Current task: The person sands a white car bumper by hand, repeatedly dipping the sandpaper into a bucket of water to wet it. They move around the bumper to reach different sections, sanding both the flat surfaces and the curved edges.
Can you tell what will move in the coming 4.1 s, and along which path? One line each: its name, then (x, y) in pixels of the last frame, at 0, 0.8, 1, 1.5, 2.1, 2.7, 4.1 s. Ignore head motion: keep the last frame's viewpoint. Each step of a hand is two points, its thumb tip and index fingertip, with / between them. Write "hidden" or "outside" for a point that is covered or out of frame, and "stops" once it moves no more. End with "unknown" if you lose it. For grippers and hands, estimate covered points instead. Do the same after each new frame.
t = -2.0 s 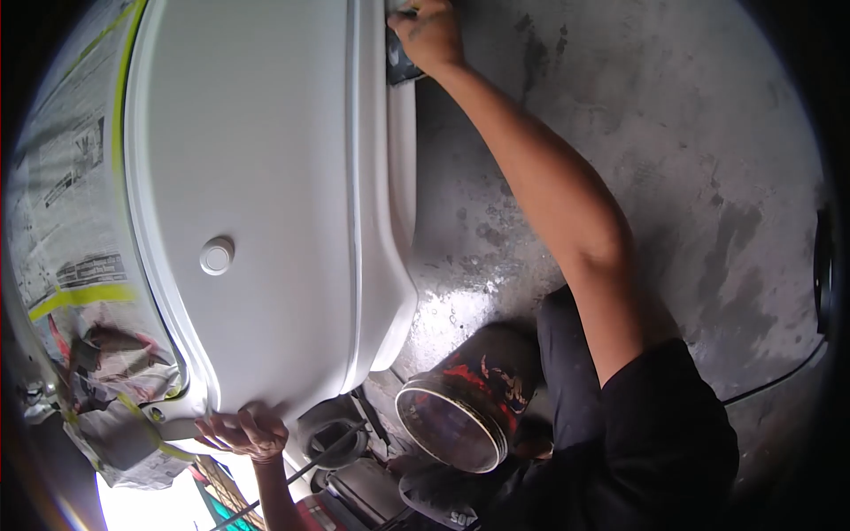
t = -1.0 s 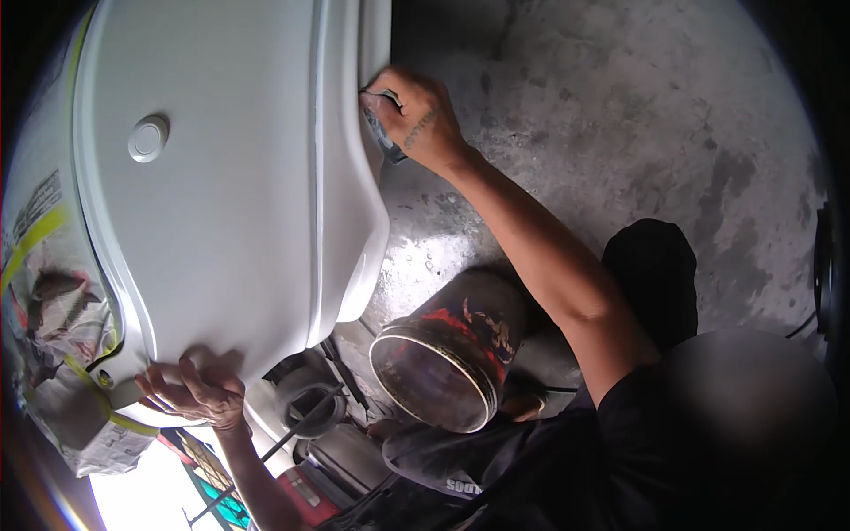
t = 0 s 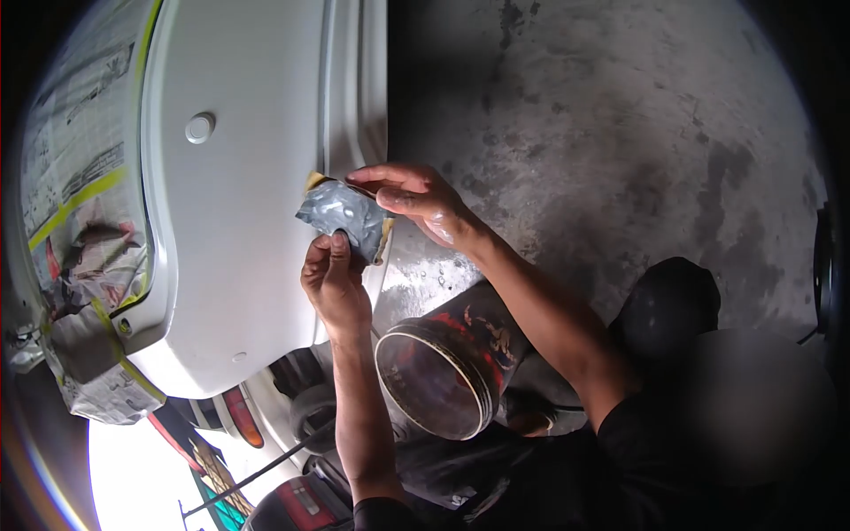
folded gray sandpaper: (344, 215) (370, 94) (373, 36) (373, 111) (389, 55) (391, 111) (369, 138)
left hand: (343, 233)/(349, 230) (185, 315)/(159, 276) stops
right hand: (365, 223)/(349, 194) (370, 115)/(376, 72) (368, 67)/(376, 31) (375, 122)/(375, 79) (378, 86)/(397, 51) (383, 113)/(390, 92) (358, 162)/(365, 120)

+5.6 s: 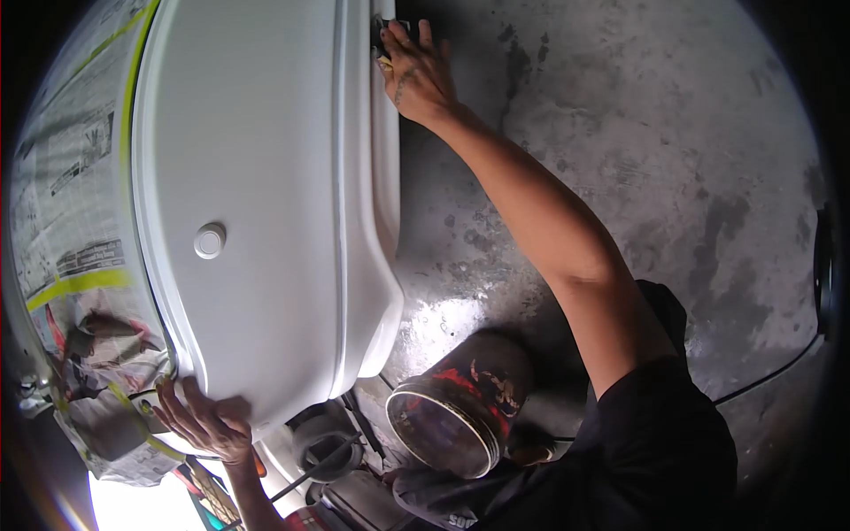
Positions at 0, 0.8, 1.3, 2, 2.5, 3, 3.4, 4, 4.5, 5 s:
folded gray sandpaper: (385, 40) (389, 190) (387, 188) (387, 205) (419, 210) (441, 243) (423, 267) (412, 143) (405, 176) (406, 226)
right hand: (385, 66)/(388, 30) (395, 206)/(387, 161) (392, 219)/(398, 178) (380, 228)/(383, 190) (420, 237)/(419, 193) (439, 266)/(435, 234) (414, 271)/(411, 246) (405, 156)/(392, 177) (403, 176)/(381, 176) (405, 215)/(395, 238)

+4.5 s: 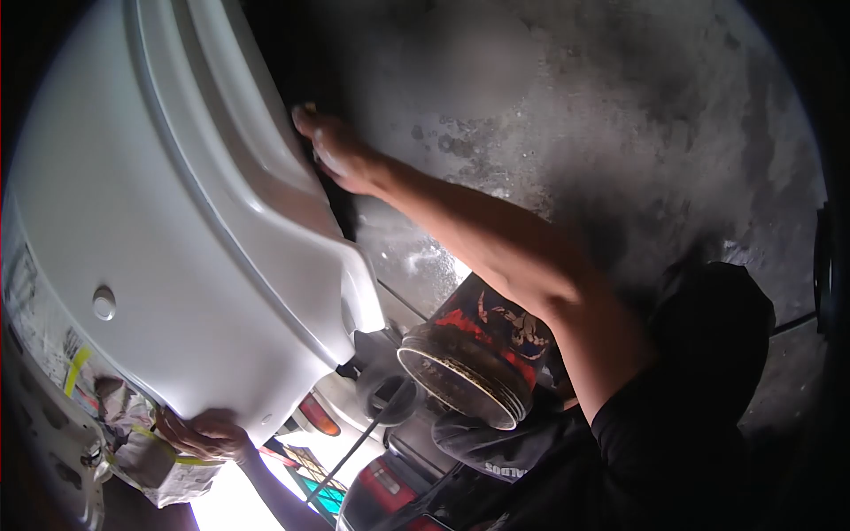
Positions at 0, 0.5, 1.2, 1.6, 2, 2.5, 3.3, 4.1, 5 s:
folded gray sandpaper: (305, 110) (326, 167) (354, 236) (338, 229) (269, 225) (261, 206) (225, 161) (220, 119) (213, 71)
right hand: (297, 112)/(280, 123) (319, 155)/(319, 186) (360, 247)/(363, 251) (355, 252)/(341, 228) (282, 268)/(276, 208) (252, 238)/(258, 176) (228, 194)/(226, 131) (200, 119)/(200, 86) (202, 67)/(198, 74)

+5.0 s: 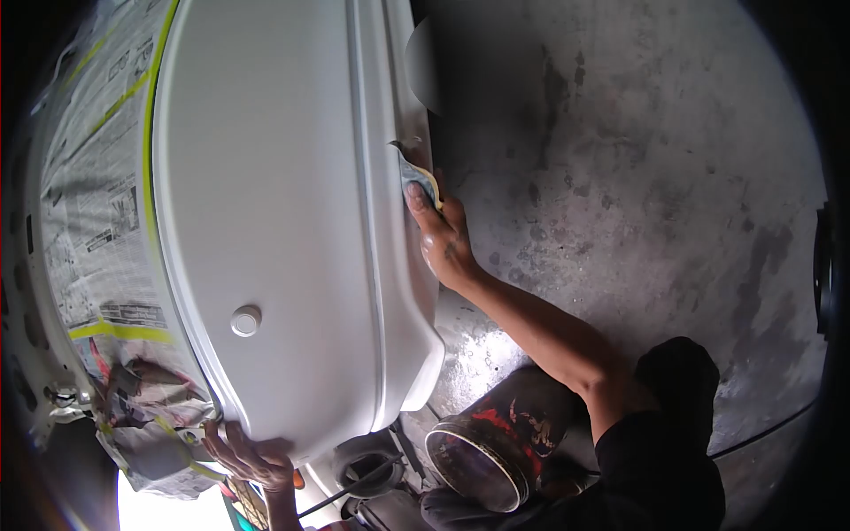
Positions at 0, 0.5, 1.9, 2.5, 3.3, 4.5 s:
folded gray sandpaper: (417, 175) (404, 78) (412, 157) (412, 136) (411, 155) (427, 175)
right hand: (414, 169)/(397, 165) (408, 107)/(406, 71) (396, 164)/(403, 125) (410, 158)/(408, 118) (410, 166)/(411, 132) (413, 172)/(431, 136)

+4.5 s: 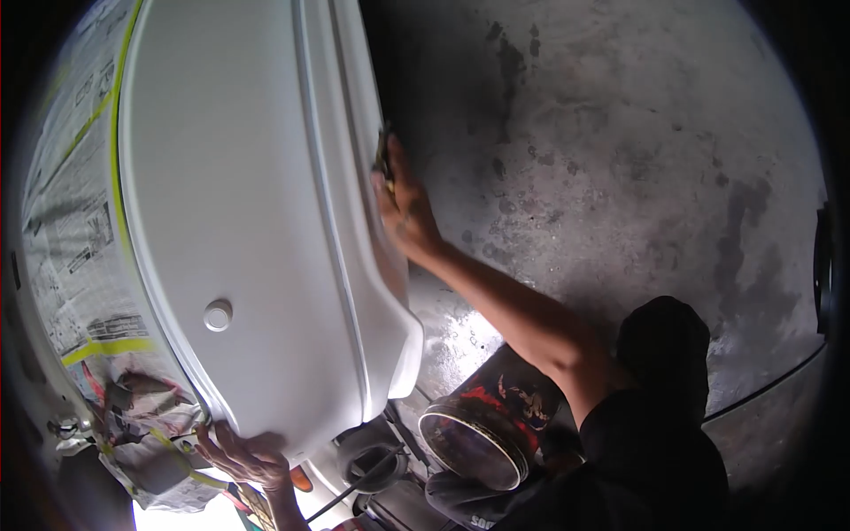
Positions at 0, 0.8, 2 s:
folded gray sandpaper: (384, 157) (373, 65) (377, 71)
right hand: (369, 155)/(385, 118) (364, 100)/(373, 78) (378, 92)/(375, 87)

